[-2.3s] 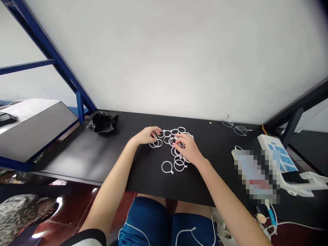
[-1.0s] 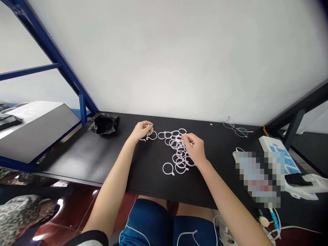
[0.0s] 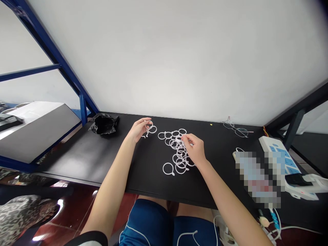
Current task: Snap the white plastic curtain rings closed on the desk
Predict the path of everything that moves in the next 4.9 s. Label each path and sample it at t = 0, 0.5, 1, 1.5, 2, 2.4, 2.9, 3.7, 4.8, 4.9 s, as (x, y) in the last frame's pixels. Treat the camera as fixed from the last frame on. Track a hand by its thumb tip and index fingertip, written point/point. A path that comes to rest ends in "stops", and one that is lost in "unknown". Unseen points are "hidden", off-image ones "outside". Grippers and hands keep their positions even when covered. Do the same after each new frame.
white plastic curtain ring: (152, 129) (157, 128) (170, 140) (155, 129) (153, 130) (152, 130) (150, 131) (150, 131) (152, 132) (153, 132)
white plastic curtain ring: hidden hidden (175, 142) (178, 138) (185, 134) (201, 128) (190, 131) (180, 138) hidden hidden
left hand: (150, 121)/(151, 119) (154, 123)/(156, 121) (172, 135)/(177, 134) (156, 125)/(158, 123) (154, 130)/(156, 128) (155, 129)/(156, 129) (167, 131)/(168, 126) (175, 141)/(179, 139) (152, 135)/(155, 133) (151, 135)/(156, 133)
right hand: (184, 136)/(181, 142) (181, 138)/(179, 142) (174, 143)/(175, 145) (179, 139)/(178, 139) (183, 136)/(181, 138) (195, 130)/(195, 131) (185, 133)/(188, 127) (178, 140)/(178, 132) (180, 140)/(179, 137) (181, 139)/(180, 137)

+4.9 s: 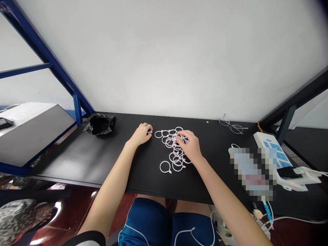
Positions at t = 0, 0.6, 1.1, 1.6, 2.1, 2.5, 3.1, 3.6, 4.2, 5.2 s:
white plastic curtain ring: (150, 131) (154, 130) hidden hidden hidden hidden hidden (152, 128) (164, 133) (174, 139)
left hand: (148, 134)/(152, 132) (158, 129)/(156, 134) (154, 124)/(151, 134) (156, 125)/(152, 132) (154, 125)/(152, 133) (153, 125)/(155, 129) (160, 127)/(162, 127) (159, 127)/(158, 125) (164, 131)/(166, 125) (174, 134)/(177, 128)
right hand: (177, 137)/(176, 135) (180, 135)/(178, 136) (181, 135)/(178, 136) (181, 134)/(179, 136) (181, 134)/(179, 135) (181, 134)/(178, 136) (181, 134)/(178, 135) (181, 134)/(179, 134) (182, 134)/(179, 134) (169, 144)/(171, 136)

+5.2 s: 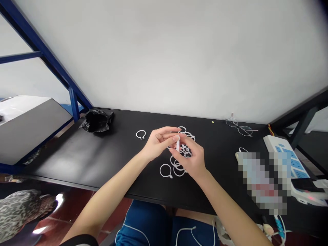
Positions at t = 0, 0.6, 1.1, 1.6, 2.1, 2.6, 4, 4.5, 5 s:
white plastic curtain ring: (141, 134) (141, 134) (141, 134) (141, 134) (141, 134) hidden (161, 139) (173, 142) (170, 152)
white plastic curtain ring: (178, 144) (181, 146) (183, 153) (184, 155) (184, 156) (181, 142) hidden hidden hidden
left hand: (178, 138)/(181, 131) (178, 144)/(185, 138) (183, 151)/(187, 149) (183, 152)/(187, 152) (183, 153)/(187, 152) (150, 125)/(153, 122) (161, 137)/(163, 139) (172, 143)/(177, 143) (167, 151)/(173, 156)
right hand: (172, 148)/(174, 139) (175, 153)/(178, 141) (174, 161)/(183, 145) (175, 160)/(182, 148) (175, 160)/(182, 148) (176, 142)/(177, 136) (168, 152)/(169, 141) (176, 146)/(174, 145) (171, 155)/(169, 154)

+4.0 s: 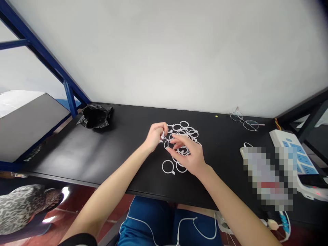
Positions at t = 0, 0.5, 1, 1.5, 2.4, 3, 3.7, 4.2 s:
white plastic curtain ring: (163, 135) (176, 139) (173, 149) (173, 150) hidden hidden hidden hidden
white plastic curtain ring: hidden hidden hidden hidden hidden (183, 139) (196, 131) (194, 132)
white plastic curtain ring: hidden hidden hidden hidden hidden (170, 139) (165, 135) (165, 133)
left hand: (163, 133)/(165, 135) (175, 140)/(180, 140) (170, 148)/(175, 153) (171, 147)/(175, 153) (171, 134)/(165, 131) (172, 146)/(176, 137) (165, 133)/(168, 131) (166, 132)/(169, 127)
right hand: (171, 149)/(172, 138) (180, 143)/(177, 142) (174, 152)/(172, 152) (175, 152)/(173, 153) (197, 128)/(194, 128) (184, 140)/(182, 137) (198, 129)/(197, 130) (191, 133)/(192, 130)

